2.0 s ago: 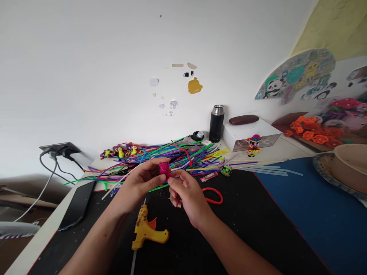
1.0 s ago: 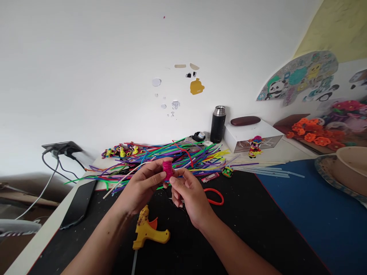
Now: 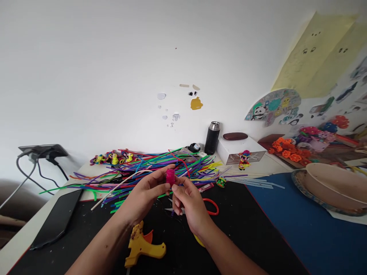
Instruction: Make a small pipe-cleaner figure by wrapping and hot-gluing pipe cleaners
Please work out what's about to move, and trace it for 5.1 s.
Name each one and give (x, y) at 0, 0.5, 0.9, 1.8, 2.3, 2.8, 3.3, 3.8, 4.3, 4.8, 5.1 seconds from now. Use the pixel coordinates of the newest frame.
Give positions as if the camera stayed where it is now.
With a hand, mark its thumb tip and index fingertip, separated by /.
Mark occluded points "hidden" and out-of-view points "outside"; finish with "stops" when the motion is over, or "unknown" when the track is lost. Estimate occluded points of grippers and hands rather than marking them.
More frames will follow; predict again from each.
left hand: (173, 184)/(176, 168) (167, 185)/(174, 168) (166, 184)/(172, 171) (171, 178)/(174, 173) (170, 174)/(174, 169) (169, 179)/(172, 168) (168, 179)/(172, 170) (169, 178)/(173, 170) (170, 179)/(172, 171) stops

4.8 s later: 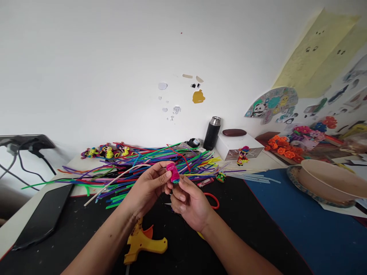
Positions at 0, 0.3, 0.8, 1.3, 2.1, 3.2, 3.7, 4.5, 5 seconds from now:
magenta coiled pipe-cleaner body: (173, 173) (173, 174) (173, 173) (173, 173) (174, 174) (173, 173) (172, 171) (176, 172) (184, 175)
left hand: (175, 173)/(173, 168) (174, 174)/(174, 167) (173, 174)/(173, 166) (174, 174)/(173, 166) (174, 174)/(173, 166) (175, 173)/(171, 166) (175, 172)/(169, 168) (180, 175)/(171, 173) (189, 184)/(178, 178)
right hand: (177, 178)/(177, 185) (178, 178)/(177, 185) (178, 178)/(176, 184) (179, 178)/(177, 186) (180, 177)/(175, 187) (181, 174)/(173, 188) (180, 174)/(173, 186) (183, 172)/(182, 180) (189, 168)/(184, 182)

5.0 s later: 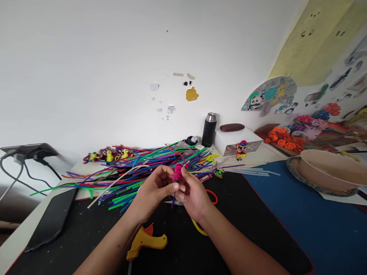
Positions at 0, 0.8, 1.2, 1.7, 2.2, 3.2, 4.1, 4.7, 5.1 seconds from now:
left hand: (182, 183)/(173, 177) (180, 177)/(172, 174) (179, 179)/(173, 177) (179, 179)/(172, 177) (175, 180)/(171, 176) (176, 178)/(170, 174) stops
right hand: (182, 167)/(180, 181) (179, 168)/(179, 179) (178, 171)/(180, 176) (178, 170)/(179, 176) (178, 169)/(178, 179) (179, 169)/(179, 181) (175, 172)/(169, 175) (176, 171)/(172, 176) (174, 172)/(172, 177)

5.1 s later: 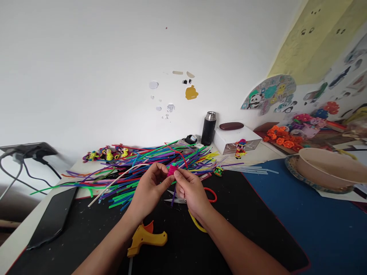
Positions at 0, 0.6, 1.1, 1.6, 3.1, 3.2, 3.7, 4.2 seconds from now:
magenta coiled pipe-cleaner body: (172, 170) (171, 171) (165, 166) (171, 170) (171, 173) (171, 173) (169, 178) (167, 181)
left hand: (174, 174)/(167, 174) (174, 174)/(170, 171) (163, 166)/(163, 165) (170, 169)/(170, 169) (175, 176)/(170, 175) (175, 176)/(170, 175) (172, 186)/(168, 159) (167, 187)/(174, 171)
right hand: (174, 171)/(172, 176) (174, 171)/(171, 176) (176, 167)/(172, 176) (180, 165)/(183, 182) (173, 171)/(170, 176) (173, 171)/(171, 177) (171, 173)/(169, 176) (168, 176)/(166, 179)

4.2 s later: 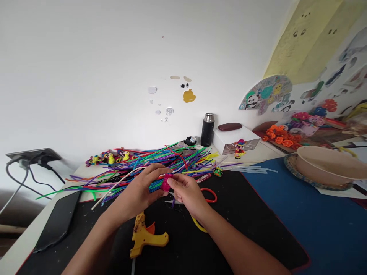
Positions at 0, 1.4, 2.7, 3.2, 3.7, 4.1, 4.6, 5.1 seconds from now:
magenta coiled pipe-cleaner body: (167, 183) (156, 168) (175, 178) (173, 176) (175, 175) (176, 175) (177, 177) (179, 179)
green and yellow pipe-cleaner head: (218, 172) (218, 172) (184, 164) (182, 165) (182, 164) (183, 164) (185, 166) (188, 170)
left hand: (166, 188)/(173, 173) (161, 176)/(159, 158) (178, 181)/(178, 168) (175, 178)/(175, 166) (175, 178)/(176, 171) (176, 180)/(176, 174) (176, 182)/(176, 175) (177, 181)/(177, 177)
right hand: (167, 177)/(166, 181) (218, 177)/(218, 166) (185, 172)/(183, 158) (185, 174)/(183, 158) (187, 166)/(184, 157) (192, 158)/(188, 160) (192, 158)/(191, 160) (192, 159)/(189, 164)

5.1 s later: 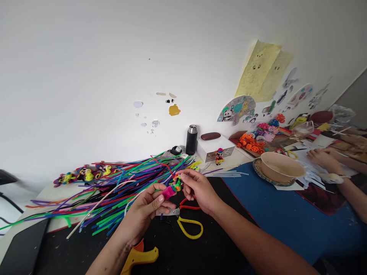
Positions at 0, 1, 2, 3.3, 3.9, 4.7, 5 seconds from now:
green and yellow pipe-cleaner head: (177, 184) (181, 194) (182, 198) (181, 195) (182, 182) (178, 182) (177, 182)
left hand: (168, 195)/(166, 191) (168, 196)/(167, 192) (166, 194)/(167, 189) (167, 194)/(167, 190) (169, 193)/(167, 189) (171, 193)/(174, 193) (170, 192)/(175, 195)
right hand: (180, 173)/(177, 176) (179, 180)/(179, 187) (182, 181)/(180, 196) (182, 181)/(183, 190) (186, 168)/(186, 178) (180, 168)/(183, 175) (180, 169)/(183, 175)

